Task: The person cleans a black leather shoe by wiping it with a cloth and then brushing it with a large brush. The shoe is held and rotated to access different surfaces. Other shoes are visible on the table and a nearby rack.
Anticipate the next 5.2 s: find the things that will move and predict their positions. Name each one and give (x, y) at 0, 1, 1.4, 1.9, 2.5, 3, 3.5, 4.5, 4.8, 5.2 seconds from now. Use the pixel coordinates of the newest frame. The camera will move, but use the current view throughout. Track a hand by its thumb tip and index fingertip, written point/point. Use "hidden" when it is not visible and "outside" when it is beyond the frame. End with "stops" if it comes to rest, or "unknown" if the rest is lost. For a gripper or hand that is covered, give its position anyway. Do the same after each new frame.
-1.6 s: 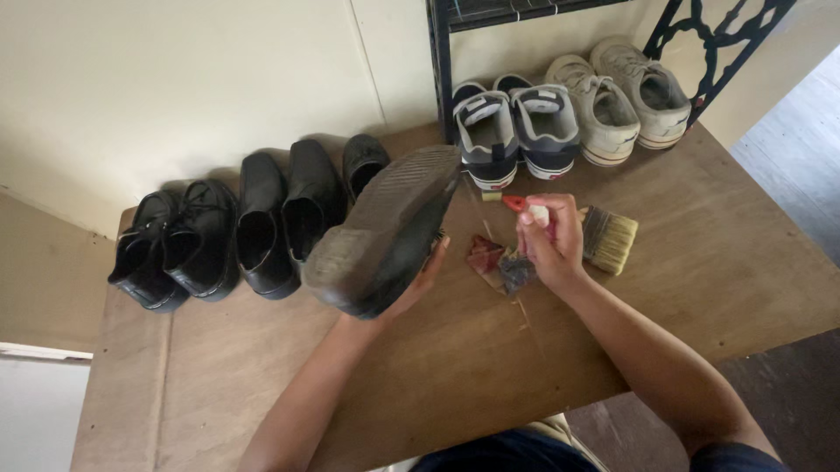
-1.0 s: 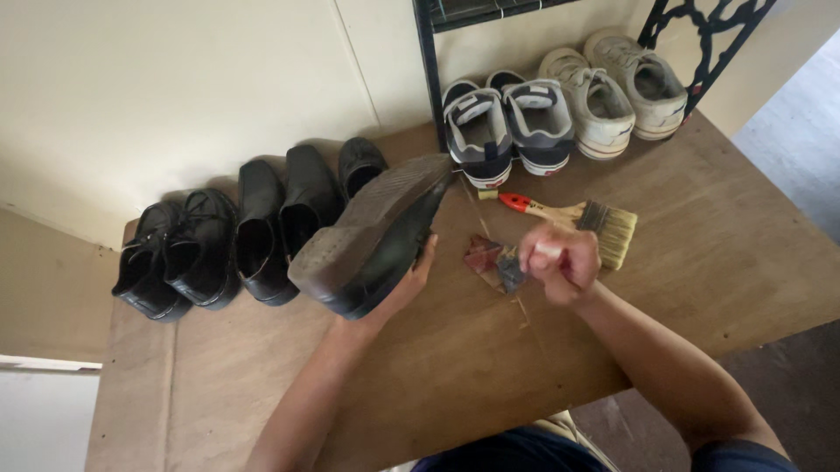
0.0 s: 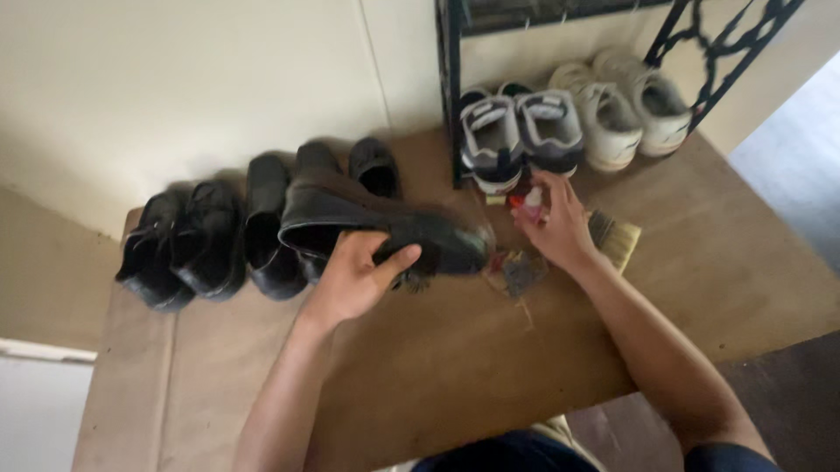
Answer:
black leather tassel loafer: (383, 229) (392, 234) (470, 296) (460, 294) (447, 302) (446, 313) stops
red and grey cloth: (513, 270) (501, 242) (505, 261) (465, 264) (434, 247) (412, 234) (411, 237) (425, 313) (421, 339) (429, 226)
left hand: (417, 249)/(412, 245) (423, 266)/(418, 268) (457, 313)/(453, 315) (446, 259)/(449, 262) (415, 257)/(441, 262) (414, 261)/(441, 275) (415, 260)/(438, 278) (422, 268)/(441, 285) (417, 269)/(443, 285) (423, 263)/(437, 281)
right hand: (519, 209)/(538, 172) (499, 250)/(497, 232) (496, 265)/(493, 246) (457, 272)/(455, 264) (410, 213)/(417, 211) (429, 242)/(418, 228) (432, 244)/(419, 233) (450, 350)/(429, 319) (450, 364)/(425, 343) (447, 233)/(433, 220)

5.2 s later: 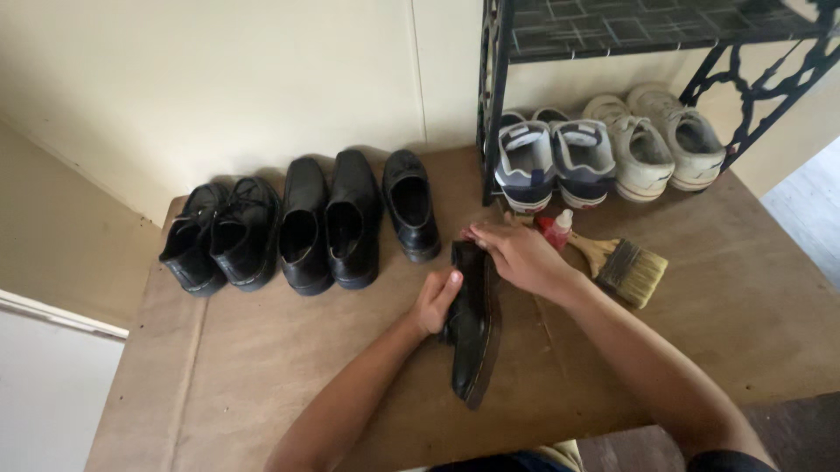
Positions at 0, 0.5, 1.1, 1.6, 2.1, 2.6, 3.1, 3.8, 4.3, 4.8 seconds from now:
red and grey cloth: (472, 236) (465, 260) (497, 232) (461, 289) (484, 244) (461, 269) (447, 239) (448, 358) (470, 248) (458, 315)
left hand: (457, 273)/(467, 292) (460, 272)/(473, 285) (475, 298)/(474, 295) (454, 304)/(457, 285) (453, 302)/(471, 299) (443, 290)/(470, 284) (454, 279)/(461, 294) (443, 274)/(467, 295) stops
right hand: (484, 246)/(471, 232) (476, 278)/(469, 258) (499, 239)/(490, 226) (476, 310)/(466, 297) (485, 247)/(479, 238) (473, 279)/(463, 268) (448, 235)/(447, 239) (481, 373)/(455, 359) (496, 254)/(472, 242) (478, 337)/(459, 320)

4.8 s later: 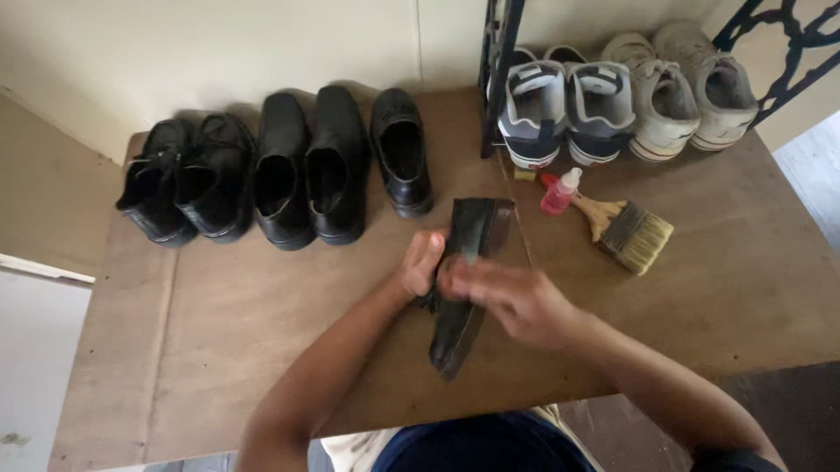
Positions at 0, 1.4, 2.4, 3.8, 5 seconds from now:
red and grey cloth: (453, 278) (502, 199) (481, 202) (500, 197) (493, 206)
left hand: (439, 230)/(460, 259) (445, 238)/(468, 249) (444, 247)/(468, 257) (447, 231)/(478, 235) (442, 228)/(474, 235)
right hand: (474, 301)/(453, 284) (528, 213)/(507, 199) (509, 208)/(489, 198) (510, 198)/(500, 190) (505, 205)/(494, 199)

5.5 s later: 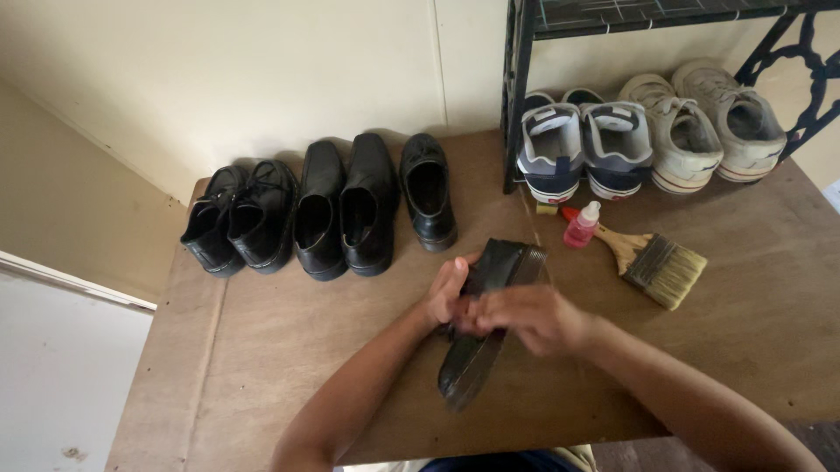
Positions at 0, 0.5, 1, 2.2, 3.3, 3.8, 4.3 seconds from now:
red and grey cloth: (470, 315) (517, 236) (470, 315) (510, 242) (495, 259) (514, 233) (493, 254)
right hand: (507, 320)/(483, 323) (531, 236)/(521, 229) (500, 324)/(477, 325) (525, 249)/(514, 243) (522, 270)/(508, 266) (530, 230)/(522, 226) (511, 272)/(503, 266)

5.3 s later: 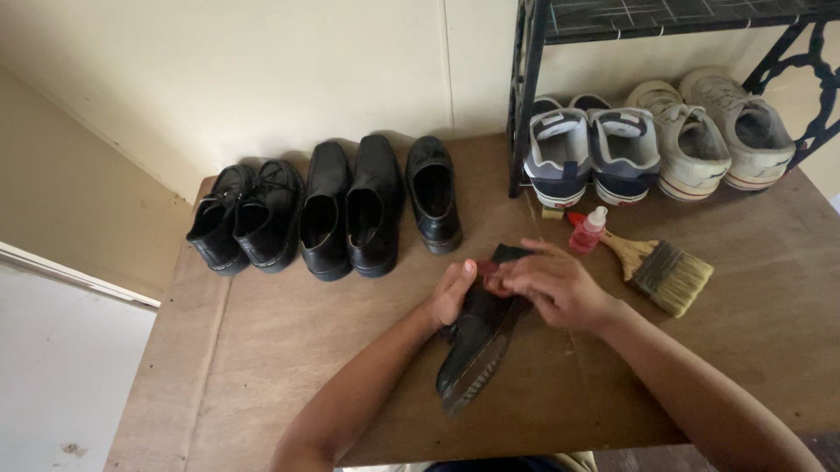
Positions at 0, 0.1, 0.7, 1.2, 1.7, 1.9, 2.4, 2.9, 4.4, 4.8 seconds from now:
red and grey cloth: (493, 277) (503, 260) (516, 250) (473, 324) (493, 283) (524, 248) (479, 291) (478, 313) (489, 289) (491, 291)
right hand: (522, 287)/(513, 287) (524, 271)/(516, 266) (524, 262)/(524, 246) (490, 343)/(488, 332) (508, 297)/(501, 291) (529, 254)/(530, 246) (493, 313)/(494, 308) (498, 322)/(495, 319) (509, 307)/(509, 303) (510, 302)/(506, 296)

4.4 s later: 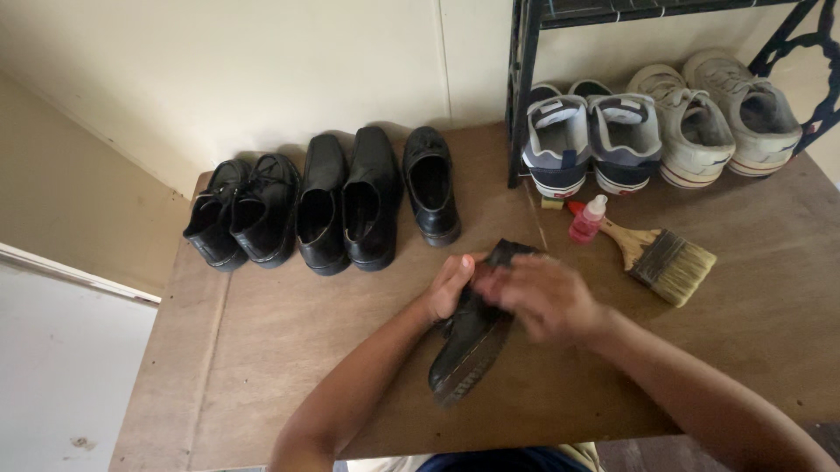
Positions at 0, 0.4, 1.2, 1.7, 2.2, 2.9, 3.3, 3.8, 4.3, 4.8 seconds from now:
black leather tassel loafer: (480, 319) (481, 321) (520, 329) (601, 334) (559, 308) (492, 293) (468, 291) stops
red and grey cloth: (488, 282) (490, 283) (506, 268) (542, 258) (569, 256) (529, 252) (501, 244) (506, 249) (504, 265) (502, 258)
left hand: (466, 256)/(501, 271) (467, 258)/(500, 263) (497, 304)/(513, 301) (506, 331)/(574, 294) (501, 341)/(548, 281) (460, 271)/(496, 262) (456, 261)/(485, 257) (475, 255)/(465, 258) (481, 266)/(437, 256) (474, 460)/(487, 370)
right hand: (509, 299)/(508, 295) (509, 294)/(505, 288) (522, 282)/(515, 273) (570, 253)/(563, 267) (606, 243)/(593, 259) (541, 292)/(524, 245) (512, 264)/(508, 243) (517, 279)/(509, 259) (510, 301)/(503, 281) (511, 285)/(503, 266)

